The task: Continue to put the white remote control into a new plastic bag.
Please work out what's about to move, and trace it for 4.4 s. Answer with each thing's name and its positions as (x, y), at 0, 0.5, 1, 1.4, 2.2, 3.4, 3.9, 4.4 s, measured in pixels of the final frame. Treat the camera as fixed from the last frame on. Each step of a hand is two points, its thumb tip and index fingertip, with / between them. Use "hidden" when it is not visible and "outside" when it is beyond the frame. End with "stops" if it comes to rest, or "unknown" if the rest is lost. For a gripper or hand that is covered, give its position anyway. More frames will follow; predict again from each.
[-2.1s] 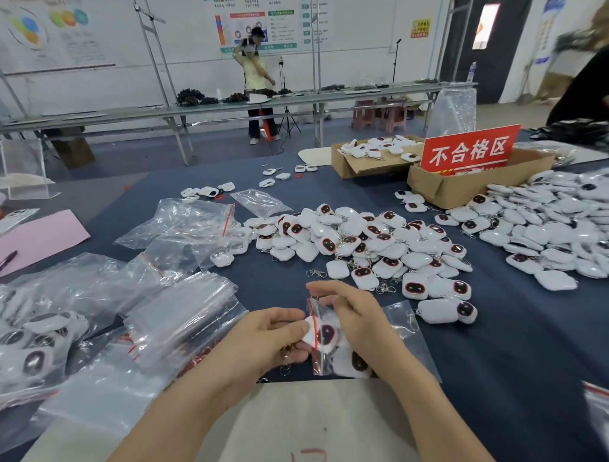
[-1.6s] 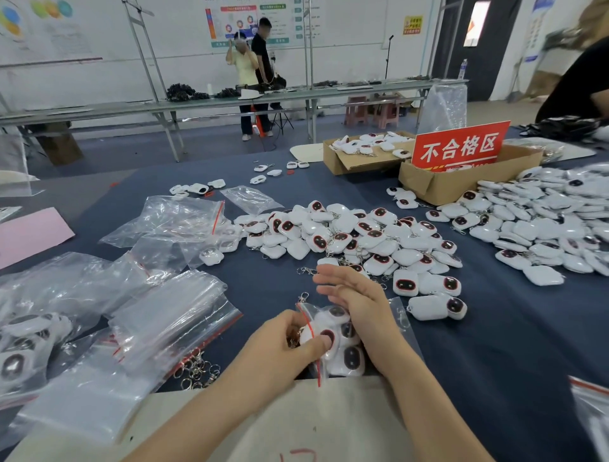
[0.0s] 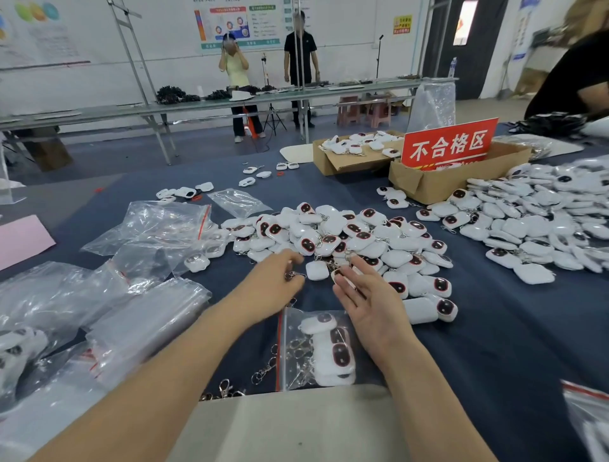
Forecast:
white keychain remote control: (317, 270) (312, 267) (305, 273) (302, 276) (313, 269) (314, 266) (291, 272) (290, 273)
left hand: (300, 276)/(303, 263) (301, 254)/(316, 260) (296, 270)/(311, 263) (291, 270)/(309, 269) (311, 275)/(320, 253) (312, 275)/(315, 263) (304, 280)/(290, 275) (304, 278)/(286, 275)
right hand: (350, 275)/(350, 256) (330, 268)/(324, 257) (312, 276)/(310, 265) (307, 279)/(307, 269) (318, 267)/(315, 265) (320, 267)/(314, 252) (310, 276)/(310, 249) (332, 262)/(328, 248)

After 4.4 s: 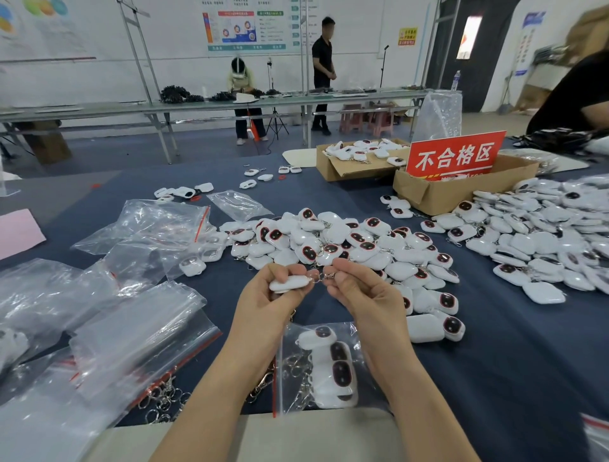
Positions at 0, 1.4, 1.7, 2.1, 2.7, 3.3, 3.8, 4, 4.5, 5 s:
white keychain remote control: (290, 283) (258, 351) (286, 354) (313, 343) (325, 342) (333, 344) stops
white keychain remote control: (328, 254) (328, 254) (328, 254) (328, 254) (328, 254) (328, 254) (328, 254) (328, 254) (327, 260) (258, 262)
left hand: (305, 288)/(286, 285) (264, 344)/(277, 344) (276, 346)/(280, 342) (296, 327)/(299, 352) (296, 326)/(299, 341) (299, 315)/(306, 337) (269, 289)/(275, 286) (317, 259)/(316, 260) (330, 257)/(319, 256) (255, 253)/(257, 258)
right hand: (335, 272)/(331, 258) (328, 291)/(308, 281) (326, 294)/(307, 284) (324, 297)/(306, 287) (326, 286)/(313, 275) (335, 275)/(324, 263) (352, 279)/(345, 267) (356, 279)/(350, 268) (359, 278)/(353, 268) (347, 273)/(338, 261)

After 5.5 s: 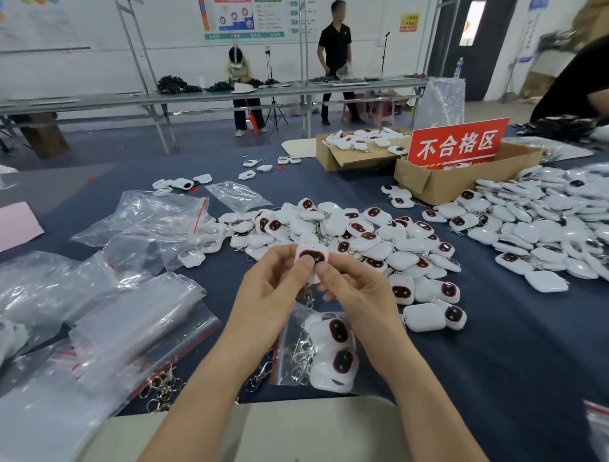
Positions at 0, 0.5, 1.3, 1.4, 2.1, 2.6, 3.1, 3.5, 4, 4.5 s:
white keychain remote control: (311, 262) (310, 265) (320, 267) (320, 267) (318, 263) (317, 261) (298, 272) (291, 255) (289, 261) (313, 262)
left hand: (308, 258)/(315, 251) (307, 259)/(316, 256) (310, 261)/(318, 255) (309, 261)/(318, 255) (319, 272)/(322, 251) (319, 269)/(318, 249) (309, 279)/(288, 273) (296, 268)/(290, 242) (290, 267)/(278, 252) (309, 270)/(319, 255)
right hand: (320, 264)/(311, 253) (318, 264)/(310, 255) (326, 259)/(318, 260) (326, 259)/(318, 261) (326, 261)/(318, 261) (327, 260)/(317, 254) (311, 276)/(314, 247) (328, 264)/(327, 247) (332, 262)/(327, 248) (321, 272)/(314, 251)

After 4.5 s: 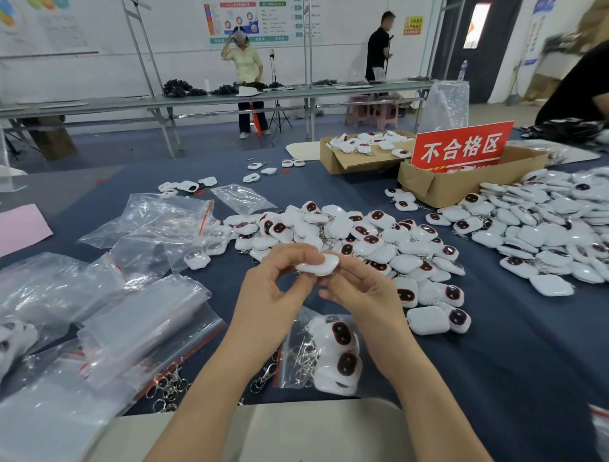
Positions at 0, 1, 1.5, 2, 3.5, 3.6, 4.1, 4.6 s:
clear zip bag with red seal: (334, 354) (334, 354) (351, 358) (354, 361) (335, 358) stops
white keychain remote control: (318, 265) (271, 341) (284, 353) (298, 362) (314, 380) stops
white keychain remote control: (309, 248) (309, 248) (309, 248) (309, 248) (310, 249) (312, 252) (310, 260) (311, 267)
left hand: (313, 273)/(324, 258) (265, 325)/(265, 330) (275, 334)/(282, 338) (291, 339)/(298, 338) (313, 248)/(298, 252) (314, 250)/(302, 250) (310, 257)/(308, 239) (304, 267)/(313, 256)
right hand: (326, 275)/(319, 254) (345, 285)/(323, 275) (328, 330)/(300, 321) (324, 338)/(299, 325) (361, 269)/(342, 258) (361, 268)/(343, 256) (320, 262)/(316, 252) (313, 268)/(316, 258)

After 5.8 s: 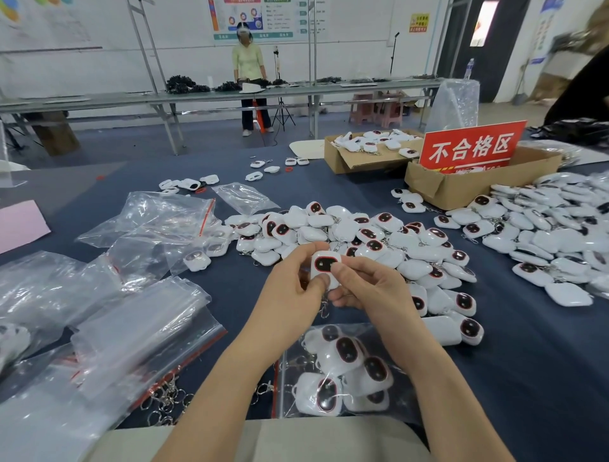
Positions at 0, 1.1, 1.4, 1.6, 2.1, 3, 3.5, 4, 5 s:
white keychain remote control: (325, 269) (317, 261) (333, 268) (335, 271) (299, 257) (286, 266) (289, 255) (330, 258) (335, 259)
left hand: (325, 273)/(332, 243) (319, 271)/(326, 252) (324, 275)/(347, 257) (323, 274)/(349, 261) (306, 272)/(300, 248) (295, 273)/(282, 256) (296, 266)/(291, 246) (321, 264)/(347, 246) (323, 259)/(332, 255)
right hand: (334, 265)/(329, 260) (326, 273)/(321, 255) (329, 275)/(323, 257) (330, 273)/(326, 253) (323, 272)/(314, 258) (327, 272)/(317, 269) (335, 264)/(327, 263) (324, 263)/(323, 238) (342, 251)/(325, 267)

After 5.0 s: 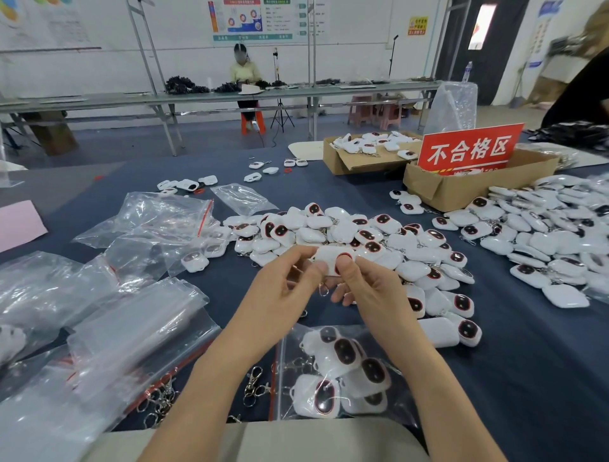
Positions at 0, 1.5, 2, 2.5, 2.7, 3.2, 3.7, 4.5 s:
white keychain remote control: (333, 260) (289, 357) (307, 360) (314, 364) stops
white keychain remote control: hidden (337, 253) (337, 253) (337, 253) (337, 253) (336, 255) (326, 249) (326, 263)
left hand: (322, 260)/(330, 256) (277, 344)/(272, 354) (298, 339)/(290, 358) (293, 336)/(294, 359) (285, 321)/(282, 342) (338, 265)/(344, 245) (324, 242)/(328, 242) (321, 256)/(331, 251)
right hand: (340, 252)/(323, 268) (334, 272)/(317, 273) (337, 270)/(322, 270) (352, 262)/(336, 264) (350, 265)/(335, 267) (366, 267)/(355, 263) (363, 264)/(350, 258) (334, 264)/(330, 252)

